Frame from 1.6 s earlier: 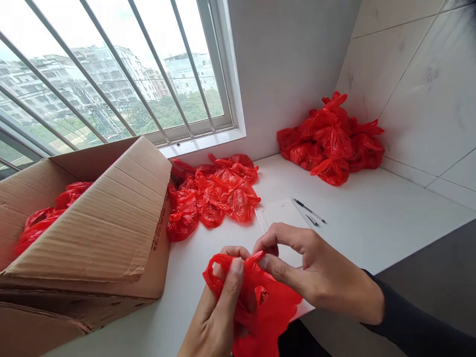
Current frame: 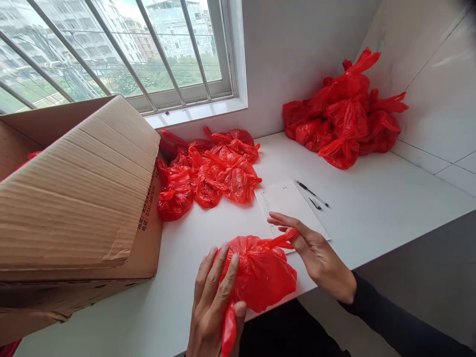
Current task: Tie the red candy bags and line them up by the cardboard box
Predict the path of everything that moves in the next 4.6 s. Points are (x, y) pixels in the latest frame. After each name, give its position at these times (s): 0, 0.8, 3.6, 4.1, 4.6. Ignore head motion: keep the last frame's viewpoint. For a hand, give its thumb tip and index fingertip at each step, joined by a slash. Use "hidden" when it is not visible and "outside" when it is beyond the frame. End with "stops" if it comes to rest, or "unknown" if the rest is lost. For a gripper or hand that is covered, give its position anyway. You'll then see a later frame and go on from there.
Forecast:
red plastic candy bag: (259, 273) (248, 266) (253, 167) stops
red plastic candy bag: hidden hidden hidden (327, 99) (299, 134)
left hand: (233, 295)/(235, 259) (248, 270)/(250, 244) unknown
right hand: (287, 239)/(270, 221) (261, 272)/(249, 243) (272, 125)/(269, 114) unknown

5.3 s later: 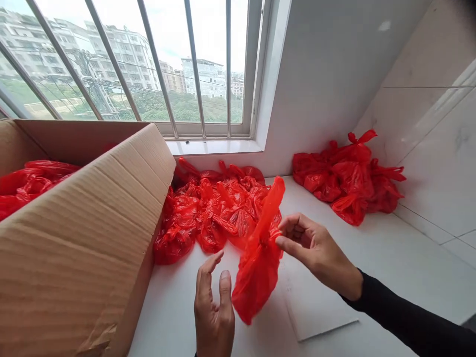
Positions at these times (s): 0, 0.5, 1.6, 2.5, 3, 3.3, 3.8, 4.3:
red plastic candy bag: (257, 268) outside outside (292, 349) outside outside outside outside
left hand: (227, 274)/(225, 256) (270, 354)/(255, 316) outside outside/(237, 342) outside unknown
right hand: (279, 237)/(282, 233) (291, 350)/(293, 334) (327, 342)/(321, 297) (355, 312)/(343, 299) outside/(452, 329) outside outside outside/(308, 320)

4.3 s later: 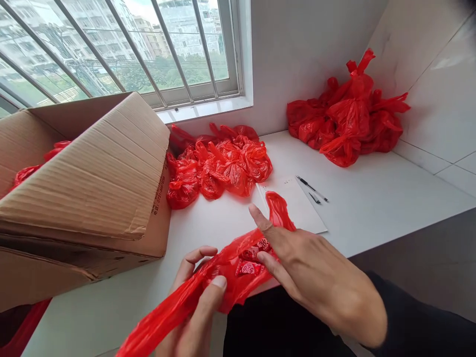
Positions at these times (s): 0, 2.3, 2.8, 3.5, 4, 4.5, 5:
red plastic candy bag: (239, 268) (251, 273) (251, 274) (258, 273) (260, 268) (253, 271) (288, 279)
left hand: (220, 268)/(211, 251) (215, 263)/(228, 261) (218, 260)/(224, 253) (227, 257)/(237, 255) (240, 277)/(228, 255) unknown
right hand: (266, 255)/(252, 215) (281, 244)/(280, 260) (264, 241)/(260, 247) (284, 254)/(283, 255) (283, 228)/(274, 204) (333, 192)/(324, 192) (264, 285)/(246, 252)

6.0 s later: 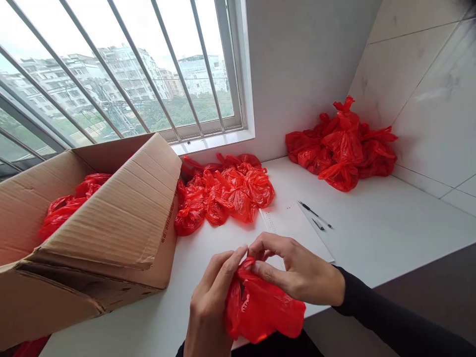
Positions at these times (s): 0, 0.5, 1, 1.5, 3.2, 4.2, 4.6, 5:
red plastic candy bag: (264, 305) (264, 294) (255, 289) (252, 293) hidden (195, 258) stops
red plastic candy bag: (344, 146) (344, 146) (344, 146) (344, 146) (344, 146) (292, 226) (267, 274) (262, 285)
left hand: (240, 277)/(249, 248) (225, 297)/(229, 268) (262, 296)/(265, 266) (248, 294)/(255, 267) unknown
right hand: (255, 268)/(251, 268) (289, 246)/(291, 253) (272, 287)/(254, 261) (265, 295)/(252, 271) (336, 139)/(339, 137) (312, 176)/(308, 180) (279, 268)/(269, 234) (284, 264)/(276, 262)

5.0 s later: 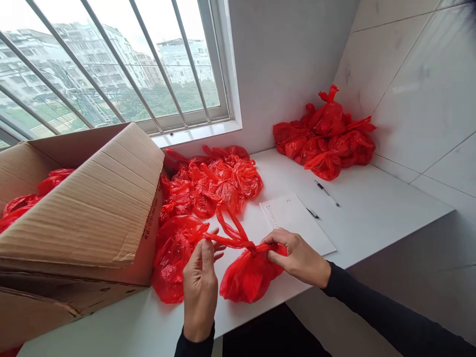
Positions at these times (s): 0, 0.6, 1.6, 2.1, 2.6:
red plastic candy bag: (249, 275) (262, 280) (255, 275) (249, 275) (249, 290)
left hand: (212, 245)/(219, 239) (252, 270)/(253, 270) (228, 274)/(223, 272) (221, 277)/(210, 281) (218, 276)/(212, 275)
right hand: (269, 253)/(261, 251) (262, 263)/(261, 261) (271, 243)/(271, 250) (273, 287)/(265, 286) (274, 293)/(263, 295)

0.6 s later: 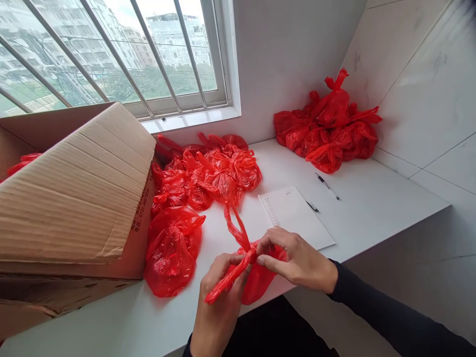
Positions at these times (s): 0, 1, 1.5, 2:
red plastic candy bag: (258, 273) (253, 267) (248, 268) (245, 283)
left hand: (249, 265)/(250, 265) (224, 269)/(218, 267) (216, 274)/(204, 278) (213, 273)/(207, 271)
right hand: (260, 258)/(260, 256) (271, 238)/(270, 244) (275, 287)/(267, 288) (271, 288)/(260, 289)

